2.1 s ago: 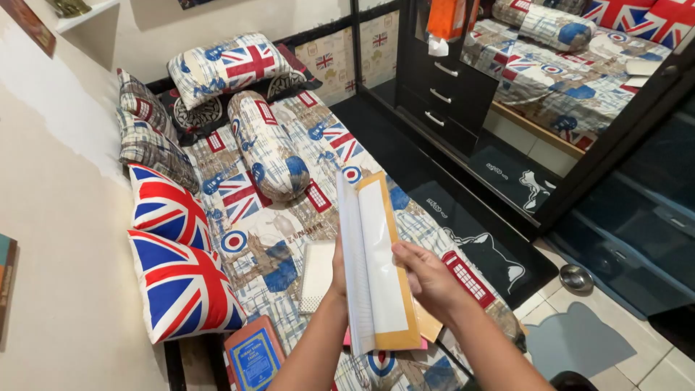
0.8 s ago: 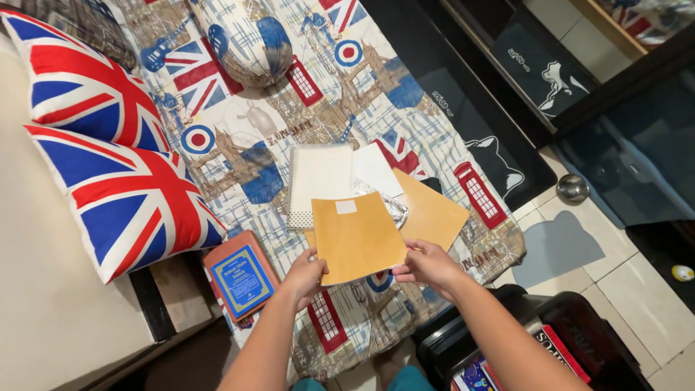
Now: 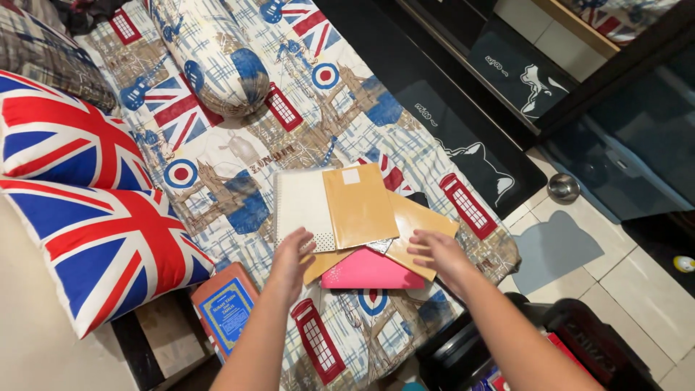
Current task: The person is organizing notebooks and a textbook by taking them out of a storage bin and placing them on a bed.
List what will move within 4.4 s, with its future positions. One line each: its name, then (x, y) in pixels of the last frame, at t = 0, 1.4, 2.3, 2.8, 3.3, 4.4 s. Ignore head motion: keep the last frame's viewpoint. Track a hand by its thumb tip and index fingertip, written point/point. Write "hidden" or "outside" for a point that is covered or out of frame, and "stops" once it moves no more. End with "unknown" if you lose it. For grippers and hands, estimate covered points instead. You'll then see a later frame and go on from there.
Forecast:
left hand: (302, 233)/(305, 228) outside outside outside outside outside
right hand: (424, 234)/(413, 232) (479, 361)/(434, 330) outside outside outside outside

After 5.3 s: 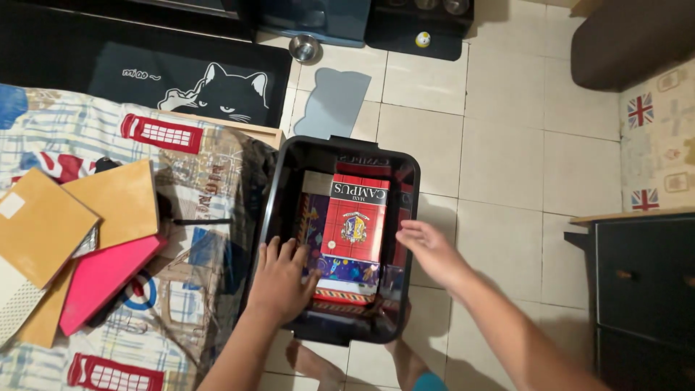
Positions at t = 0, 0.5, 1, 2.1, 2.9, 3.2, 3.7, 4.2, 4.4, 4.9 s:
bright red Campus notebook with blue-yellow crest: (354, 220) (354, 220) (358, 210) (351, 228) (368, 182) (390, 182) (319, 144) (224, 195) (223, 224) (228, 251)
dark red plaid Campus notebook: hidden hidden hidden hidden hidden hidden hidden (373, 117) (344, 126) (282, 77)
left hand: (316, 272)/(303, 245) (339, 248)/(322, 220) (344, 227)/(324, 217) (333, 239)/(326, 240) (353, 195)/(317, 129) (379, 169)/(429, 77) (254, 144)/(241, 103) (149, 230)/(175, 199) (145, 254)/(145, 209) (162, 264)/(138, 233)
right hand: (400, 235)/(402, 225) (372, 222)/(387, 216) (365, 223)/(393, 215) (370, 221)/(370, 219) (414, 180)/(396, 171) (424, 155)/(406, 144) outside (384, 167)/(351, 144) (371, 176)/(327, 155) (327, 228)/(290, 216)

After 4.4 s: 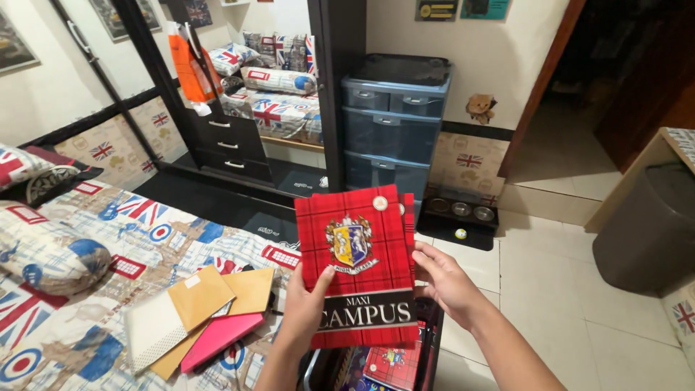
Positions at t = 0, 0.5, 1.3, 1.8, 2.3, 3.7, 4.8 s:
bright red Campus notebook with blue-yellow crest: (355, 266) (352, 281) (363, 289) (371, 286) (364, 286) (356, 271) (349, 268)
dark red plaid Campus notebook: (408, 234) (389, 216) (394, 291) (400, 290) (396, 288) (388, 276) (389, 242)
left hand: (330, 266)/(324, 258) (324, 281)/(311, 272) (342, 257)/(348, 270) (346, 259)/(380, 275) (345, 256)/(378, 271) (343, 247)/(385, 258) (352, 254)/(297, 251)
right hand: (417, 252)/(400, 246) (398, 267)/(382, 267) (384, 269)/(365, 268) (386, 264)/(361, 264) (384, 259)/(361, 264) (388, 248)/(357, 252) (384, 258)/(370, 265)

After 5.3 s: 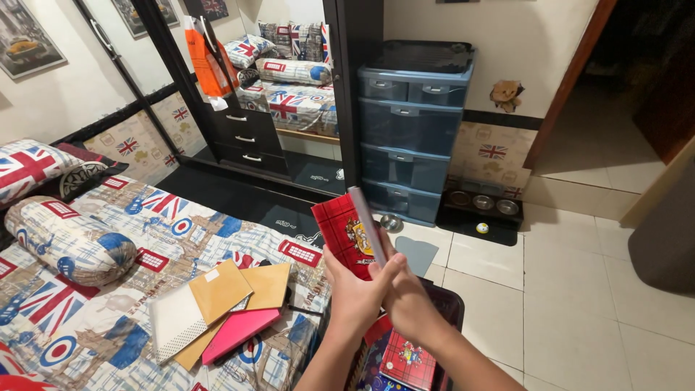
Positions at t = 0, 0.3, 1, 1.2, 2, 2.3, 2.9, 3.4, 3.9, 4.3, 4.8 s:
bright red Campus notebook with blue-yellow crest: (351, 244) (348, 251) (359, 276) (357, 274) (347, 269) (332, 291) (283, 297) (243, 296) (223, 294) (239, 292) (281, 282)
dark red plaid Campus notebook: (370, 228) (364, 222) (367, 238) (367, 244) (358, 242) (334, 249) (289, 254) (274, 285) (260, 293) (279, 289) (314, 274)
left hand: (402, 260)/(322, 243) (382, 249)/(337, 236) (376, 252)/(327, 244) (377, 253)/(321, 245) (374, 256)/(325, 247) (351, 259)/(312, 254) (295, 264)/(267, 265) (257, 268)/(238, 273) (234, 274)/(210, 287) (251, 270)/(221, 284) (297, 263)/(253, 267)
right hand: (371, 264)/(380, 230) (369, 284)/(375, 228) (380, 262)/(375, 231) (380, 264)/(374, 230) (365, 281)/(364, 238) (342, 298)/(342, 251) (290, 291)/(302, 252) (262, 284)/(273, 257) (246, 289)/(259, 264) (266, 284)/(278, 261) (302, 275)/(311, 251)

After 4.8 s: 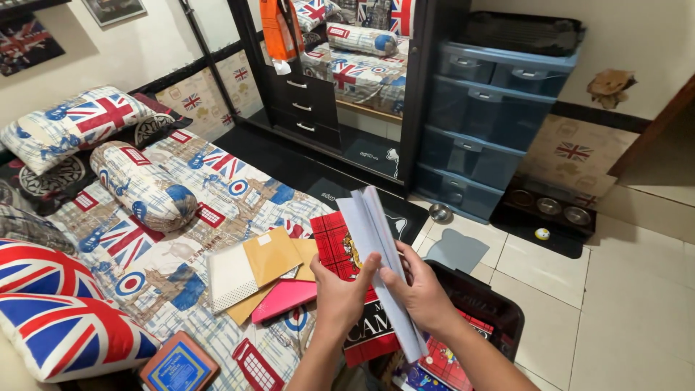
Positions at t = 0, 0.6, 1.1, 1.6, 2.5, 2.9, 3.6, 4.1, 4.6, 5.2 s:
bright red Campus notebook with blue-yellow crest: (353, 272) (370, 266) (332, 294) (263, 321) (144, 344) (145, 335) (117, 352) (112, 363) (152, 307) (242, 229)
dark red plaid Campus notebook: (389, 269) (408, 259) (376, 277) (284, 263) (171, 302) (167, 290) (139, 348) (167, 340) (171, 274) (207, 248)
left hand: (376, 256)/(322, 249) (382, 252)/(327, 250) (347, 272)/(292, 276) (242, 296)/(235, 303) (116, 308)/(160, 280) (126, 303)/(205, 281) (163, 296)/(206, 287) (189, 304)/(219, 294) (152, 280)/(135, 305) (208, 252)/(201, 234)
right hand: (380, 270)/(385, 244) (391, 267)/(394, 243) (355, 289)/(360, 258) (296, 280)/(283, 289) (199, 290)/(189, 300) (190, 289)/(177, 296) (106, 335)/(123, 323) (138, 316)/(143, 321) (174, 303)/(183, 287) (282, 242)/(280, 235)

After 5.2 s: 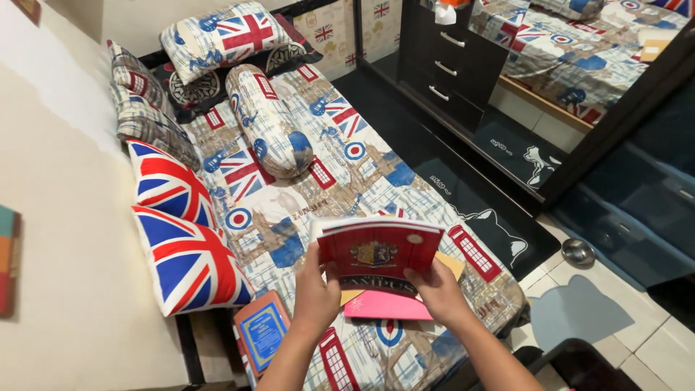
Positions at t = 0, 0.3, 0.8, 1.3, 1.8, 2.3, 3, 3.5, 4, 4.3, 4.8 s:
bright red Campus notebook with blue-yellow crest: (377, 257) (393, 253) (405, 260) (414, 284) (406, 263) (404, 270) (393, 249) stops
dark red plaid Campus notebook: (339, 267) (348, 257) (359, 243) (335, 262) (336, 251) (327, 253) stops
left hand: (331, 268)/(329, 244) (358, 248)/(348, 232) (364, 264)/(357, 249) (318, 281)/(316, 273) (322, 271)/(318, 264) (313, 288)/(313, 290) (251, 285)/(266, 286) (214, 312)/(238, 309) (258, 287)/(278, 281) (307, 290)/(327, 283) (415, 339)/(427, 336)
right hand: (407, 272)/(405, 260) (427, 254)/(425, 246) (430, 261)/(437, 249) (435, 288)/(436, 277) (424, 270)/(427, 266) (431, 290)/(431, 290) (414, 239)/(401, 248) (375, 242)/(366, 250) (434, 278)/(417, 277) (514, 341)/(485, 326) outside

